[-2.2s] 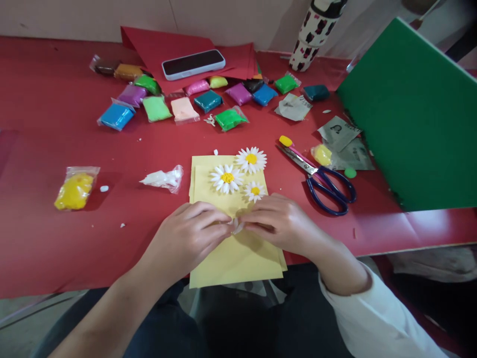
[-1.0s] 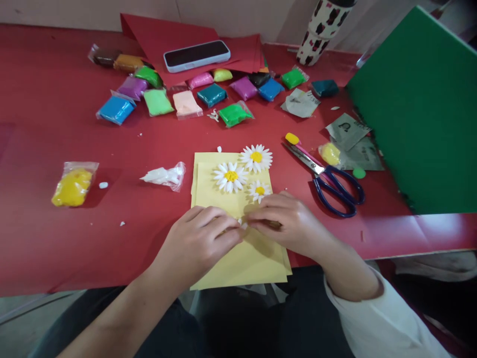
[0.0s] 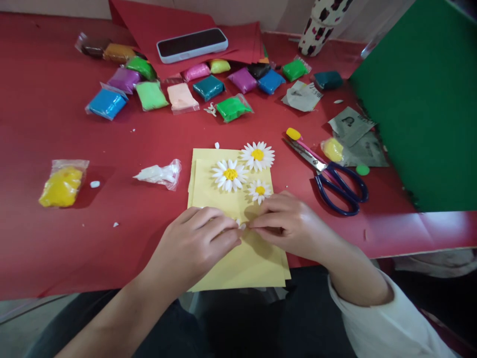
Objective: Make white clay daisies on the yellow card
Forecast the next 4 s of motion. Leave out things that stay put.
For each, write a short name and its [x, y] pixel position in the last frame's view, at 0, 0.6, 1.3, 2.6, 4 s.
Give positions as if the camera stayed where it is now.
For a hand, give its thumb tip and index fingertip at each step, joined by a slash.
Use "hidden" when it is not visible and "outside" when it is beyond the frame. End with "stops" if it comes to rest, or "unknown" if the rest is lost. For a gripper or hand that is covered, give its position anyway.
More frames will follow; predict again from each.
white clay in clear bag: [160, 175] [160, 175] [160, 175] [160, 175] [197, 187]
unfinished white petal cluster: [241, 225] [235, 228] [226, 229] stops
left hand: [232, 236]/[237, 236] [220, 228]/[232, 221] [207, 215]/[219, 206] [194, 214]/[189, 196] [183, 194]/[192, 181]
right hand: [255, 223]/[253, 231] [254, 223]/[251, 228] [245, 227]/[243, 227] [271, 205]/[262, 203] [214, 204]/[202, 203]

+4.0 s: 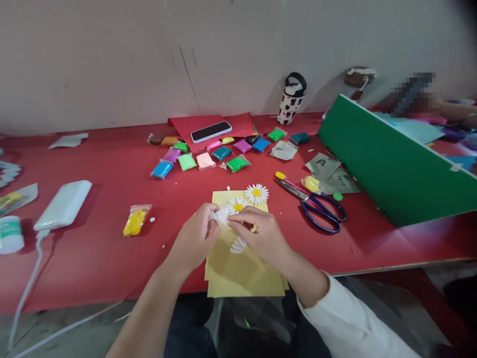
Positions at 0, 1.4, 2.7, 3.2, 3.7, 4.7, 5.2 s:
white clay in clear bag: [221, 214] [167, 205] stops
white clay petal piece: hidden hidden hidden [215, 234] [216, 235] [222, 238] [224, 240]
left hand: [213, 219]/[217, 211] [232, 217]/[241, 205] [194, 203]/[219, 182] [197, 206]/[223, 184] [194, 205]/[224, 184] [193, 207]/[223, 186] [194, 207]/[228, 188]
right hand: [232, 223]/[225, 223] [241, 207]/[234, 215] [214, 279]/[205, 239] [212, 282]/[209, 234] [214, 279]/[212, 234] [217, 285]/[212, 243] [223, 271]/[218, 239]

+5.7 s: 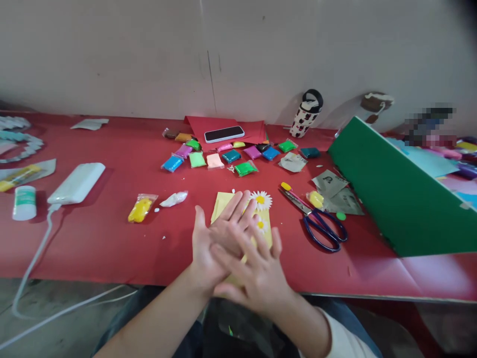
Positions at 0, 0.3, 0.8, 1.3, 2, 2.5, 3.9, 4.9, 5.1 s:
white clay petal piece: [225, 239] [225, 240] [226, 239] [227, 239] [249, 231] [250, 234] [250, 238] [253, 237] [239, 223]
left hand: [203, 204]/[242, 191] [200, 205]/[238, 192] [206, 206]/[244, 198] [203, 204]/[240, 194] [246, 240]/[253, 215] [249, 238]/[257, 228] [250, 232]/[253, 235] [249, 238]/[248, 235] [231, 223]/[232, 221]
right hand: [215, 283]/[215, 243] [219, 270]/[218, 240] [223, 269]/[223, 237] [228, 256]/[229, 229] [256, 228]/[254, 235] [255, 234]/[253, 234] [252, 236]/[251, 231] [252, 241]/[252, 231] [296, 215]/[292, 202]

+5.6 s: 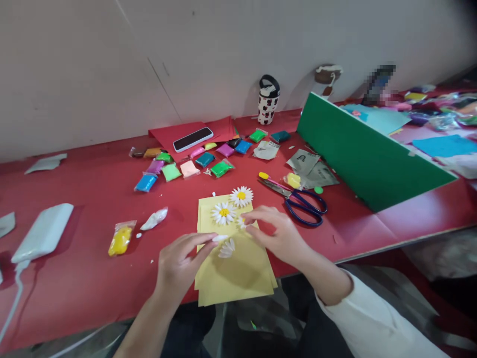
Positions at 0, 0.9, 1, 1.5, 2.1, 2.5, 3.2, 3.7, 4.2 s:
large white clay daisy: [241, 196] [242, 191] [235, 194] [205, 240] [204, 237] stops
white clay petal piece: [221, 238] [205, 242] [197, 240] [181, 240] [221, 244] [226, 246] [224, 250] [234, 241] [232, 265]
left hand: [214, 241]/[215, 238] [198, 246]/[200, 243] [189, 245]/[191, 240] [173, 243]/[174, 239] [215, 248]/[218, 245] [226, 254]/[224, 241] [227, 253]/[227, 247] [201, 244]/[200, 232] [218, 266]/[218, 259]
right hand: [248, 228]/[242, 221] [241, 201]/[240, 181] [234, 207]/[232, 184] [213, 254]/[202, 229] [227, 249]/[226, 241] [228, 249]/[229, 246] [229, 248]/[230, 250] [239, 242]/[239, 241] [237, 262]/[238, 263]

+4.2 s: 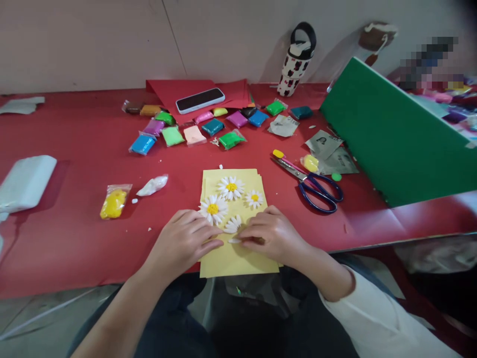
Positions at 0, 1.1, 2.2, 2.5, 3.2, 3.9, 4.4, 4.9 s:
white clay in clear bag: [153, 186] [134, 174] [128, 177] stops
white clay petal piece: [235, 241] [250, 217] [219, 213] [216, 219] [269, 184] [234, 218] stops
small white clay lump: [135, 201] hidden [198, 208] hidden hidden [146, 198] stops
left hand: [220, 240]/[220, 233] [155, 191]/[142, 170] [192, 205]/[197, 210] [213, 210]/[219, 220] [148, 204]/[151, 192] [227, 223]/[234, 208] [238, 227]/[243, 227] [236, 218]/[235, 217]
right hand: [240, 238]/[240, 239] [251, 216]/[247, 216] [223, 222]/[215, 217] [220, 216]/[211, 214] [271, 179]/[266, 177] [234, 215]/[229, 214] [233, 237]/[228, 238] [256, 211]/[236, 211]

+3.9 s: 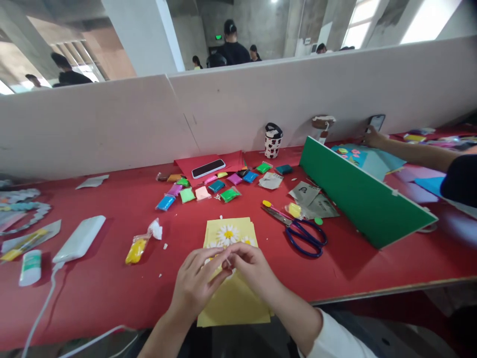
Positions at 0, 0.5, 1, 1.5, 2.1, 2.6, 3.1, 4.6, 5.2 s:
white clay petal piece: [227, 261] [228, 261] [229, 261] [217, 253] [205, 259] [214, 264] [233, 263] [229, 270] [227, 270]
left hand: [224, 266]/[227, 252] [229, 268]/[233, 267] [230, 261]/[228, 260] [215, 253]/[217, 255] [204, 257]/[203, 260] [213, 264]/[214, 266] [232, 259]/[237, 262] [205, 236]/[235, 220] [203, 235]/[234, 218]
right hand: [227, 257]/[223, 257] [226, 277]/[224, 279] [242, 254]/[231, 255] [255, 245]/[248, 251] [249, 250]/[241, 255] [248, 254]/[239, 259] [238, 266]/[229, 257] [232, 292]/[227, 271] [226, 297]/[224, 269]

